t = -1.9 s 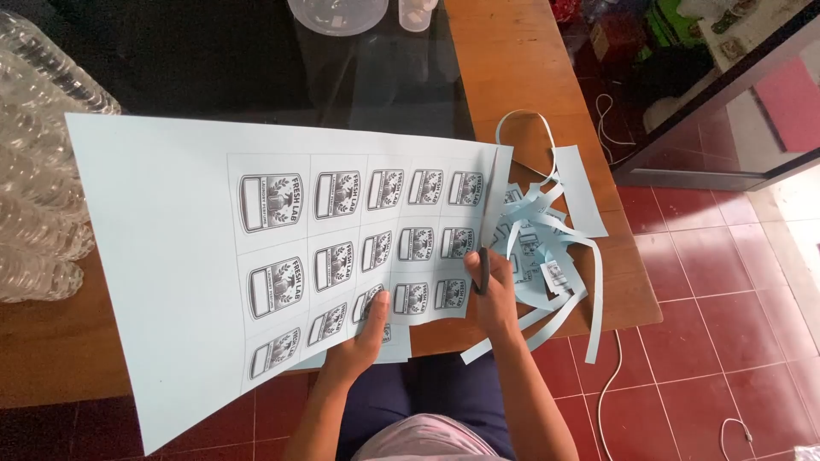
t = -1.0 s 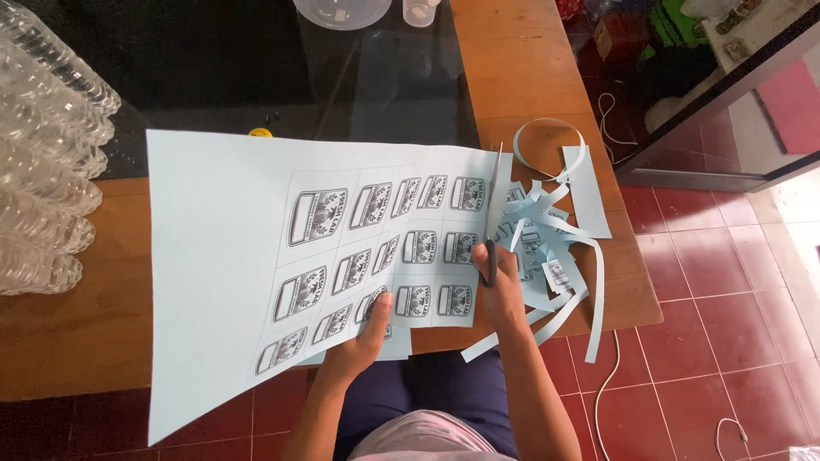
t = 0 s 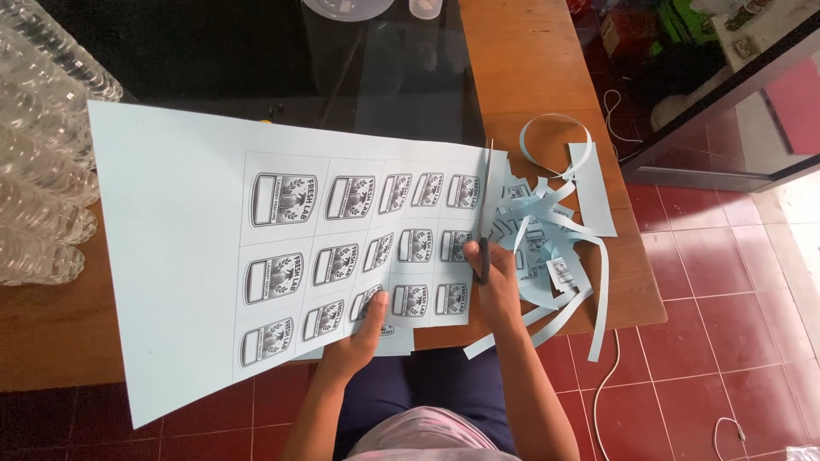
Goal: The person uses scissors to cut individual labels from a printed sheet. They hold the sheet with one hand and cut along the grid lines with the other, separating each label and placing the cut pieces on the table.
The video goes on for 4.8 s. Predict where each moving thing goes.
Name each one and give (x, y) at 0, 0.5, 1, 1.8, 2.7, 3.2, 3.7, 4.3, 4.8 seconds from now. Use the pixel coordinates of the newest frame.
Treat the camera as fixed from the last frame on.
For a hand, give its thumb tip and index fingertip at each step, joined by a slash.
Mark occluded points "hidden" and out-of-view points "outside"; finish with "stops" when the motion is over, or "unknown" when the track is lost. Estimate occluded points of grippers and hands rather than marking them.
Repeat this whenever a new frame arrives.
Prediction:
light blue printed label sheet: (314, 254) (314, 234) (318, 202) (437, 149) (366, 138) (337, 149) (341, 155) stops
black-handled scissors: (486, 220) (464, 246) (540, 273) (541, 208) (518, 229) (450, 303) (447, 289) (447, 287) (450, 270)
left hand: (392, 307)/(382, 285) (367, 304)/(351, 280) (342, 269)/(325, 245) (353, 229)/(366, 246) (388, 231)/(395, 264) (372, 221)/(373, 222) (375, 241)/(357, 218) (374, 241)/(351, 216) (380, 243)/(357, 220)
right hand: (466, 240)/(479, 271) (461, 264)/(456, 295) (498, 290)/(498, 285) (477, 218)/(488, 212) (495, 254)/(481, 259) (445, 343)/(452, 354) (432, 319)/(441, 336) (434, 316)/(440, 329) (439, 301)/(435, 310)

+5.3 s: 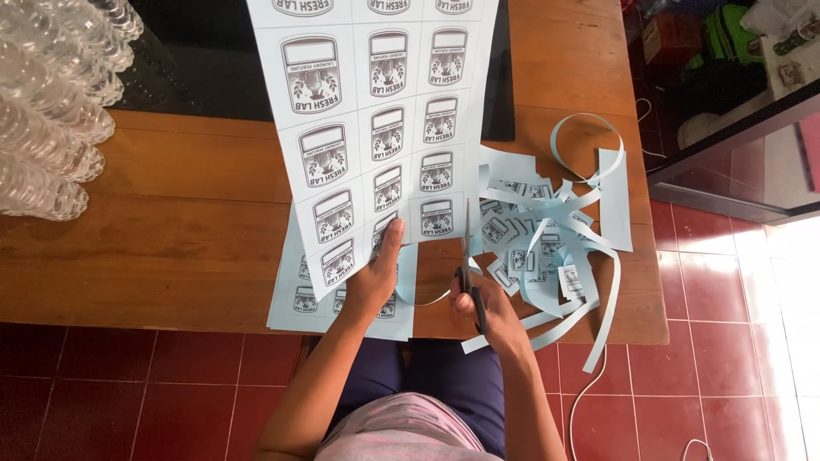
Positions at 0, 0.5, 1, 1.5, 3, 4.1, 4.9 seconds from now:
right hand: (449, 293)/(446, 301) (451, 292)/(449, 300) (450, 293)/(450, 302) (449, 289)/(449, 303) (450, 283)/(457, 306) (451, 284)/(454, 302) (449, 276)/(452, 299)

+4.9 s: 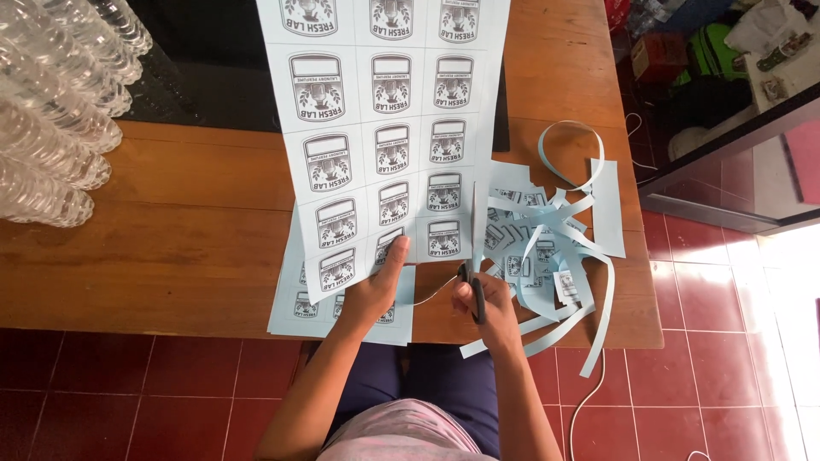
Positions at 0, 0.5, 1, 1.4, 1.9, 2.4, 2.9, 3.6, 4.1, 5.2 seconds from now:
light blue printed label sheet: (391, 134) (415, 144) (393, 139) (397, 144) (410, 147) (415, 152) (417, 156) (449, 158) (435, 158) (436, 161)
black-handled scissors: (473, 256) (482, 253) (476, 251) (484, 251) (484, 248) (487, 246) (492, 243) (498, 243) (498, 240) (506, 238)
left hand: (413, 237)/(384, 208) (419, 245)/(398, 211) (412, 246)/(394, 214) (415, 258)/(393, 226) (420, 261)/(397, 230) (426, 261)/(401, 231) (428, 265)/(406, 237) (430, 271)/(415, 240) (429, 273)/(411, 242) (433, 282)/(419, 253)
right hand: (449, 280)/(452, 303) (456, 276)/(455, 296) (454, 275)/(456, 302) (459, 276)/(455, 290) (459, 271)/(457, 297) (461, 269)/(460, 295) (466, 267)/(465, 292) (476, 265)/(480, 291) (475, 264)/(480, 293) (485, 257)/(491, 286)

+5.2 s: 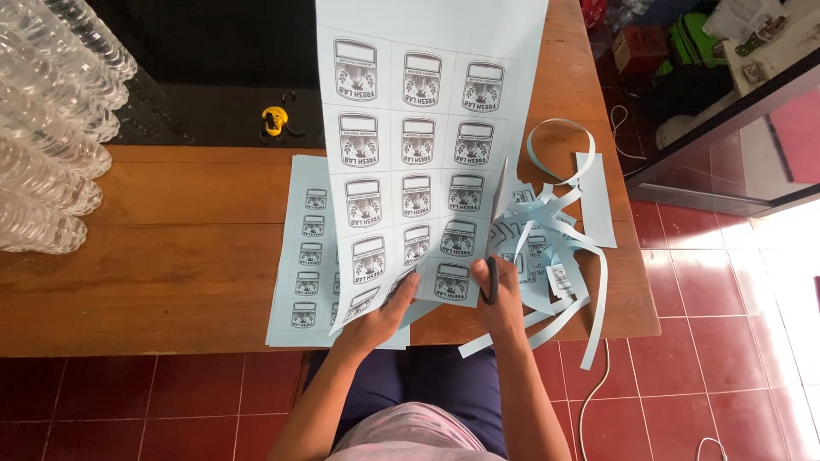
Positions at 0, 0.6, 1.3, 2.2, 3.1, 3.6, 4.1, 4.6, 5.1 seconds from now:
light blue printed label sheet: (418, 164) (459, 166) (484, 247) (494, 247) (398, 217) (405, 223) stops
black-handled scissors: (493, 236) (499, 231) hidden hidden (490, 279) (497, 284) (496, 283) (499, 276) (495, 275)
left hand: (422, 283)/(407, 255) (427, 278)/(426, 289) (401, 273)/(399, 248) (403, 305)/(393, 240) (365, 247)/(364, 250) (373, 247)/(370, 266) (357, 253)/(348, 290) stops
right hand: (473, 256)/(481, 284) (482, 251)/(484, 280) (471, 251)/(478, 278) (471, 278)/(486, 302) (473, 303)/(490, 330) (477, 307)/(490, 329) (479, 302)/(489, 326) (479, 295)/(486, 317) (477, 297)/(490, 319)

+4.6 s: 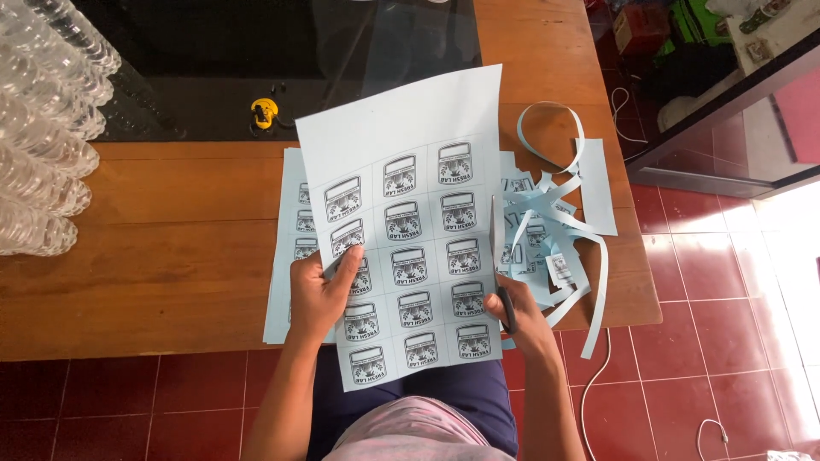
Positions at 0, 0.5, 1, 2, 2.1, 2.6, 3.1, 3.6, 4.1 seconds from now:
light blue printed label sheet: (404, 224) (400, 222) (402, 217) (402, 192) (400, 191) (400, 196) (404, 202) stops
black-handled scissors: (497, 269) (493, 267) (496, 256) (493, 236) (493, 236) (490, 240) (493, 231) stops
left hand: (355, 251)/(344, 291) (352, 251)/(341, 289) (356, 243)/(345, 281) (355, 214)/(344, 251) (353, 213)/(342, 251) (354, 216)/(341, 254) (358, 224)/(344, 260) stops
right hand: (477, 289)/(485, 310) (475, 290)/(489, 312) (475, 279)/(485, 300) (473, 259)/(483, 284) (474, 262)/(483, 285) (469, 262)/(482, 283) (474, 256)/(482, 276) stops

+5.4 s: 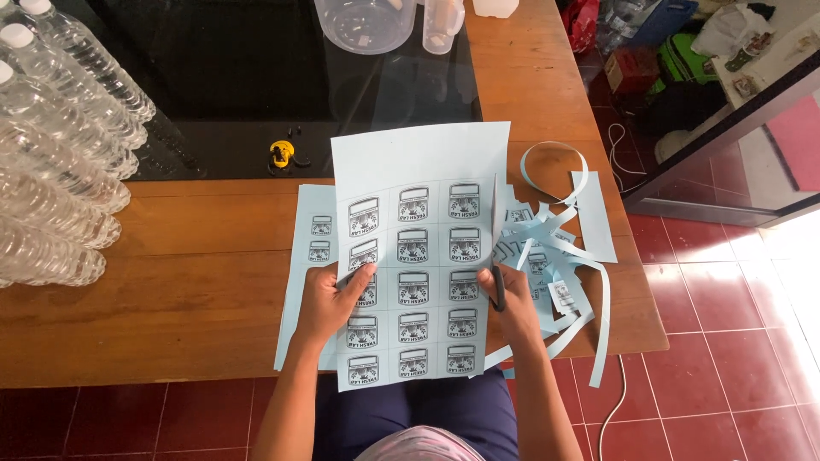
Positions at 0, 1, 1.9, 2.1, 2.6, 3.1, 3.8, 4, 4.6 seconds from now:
light blue printed label sheet: (414, 250) (419, 256) (421, 262) (421, 263) (415, 249) (390, 228) (447, 249) (467, 263) (454, 283)
black-handled scissors: (495, 246) (500, 244) (502, 241) (502, 242) (501, 245) (486, 270) (502, 263) (514, 278) (481, 362)
left hand: (371, 269)/(347, 302) (375, 273)/(350, 309) (377, 277)/(353, 315) (374, 278)/(351, 314) (371, 263)/(352, 293) (350, 224)/(358, 193) (474, 413)/(491, 402) (468, 382)/(463, 372) (428, 318)/(456, 316)
right hand: (475, 267)/(487, 294) (480, 262)/(488, 292) (484, 260)/(488, 290) (484, 261)/(490, 291) (486, 264)/(488, 290) (469, 294)/(461, 304) (473, 291)/(482, 309) (480, 309)/(473, 320) (456, 384)/(452, 360)

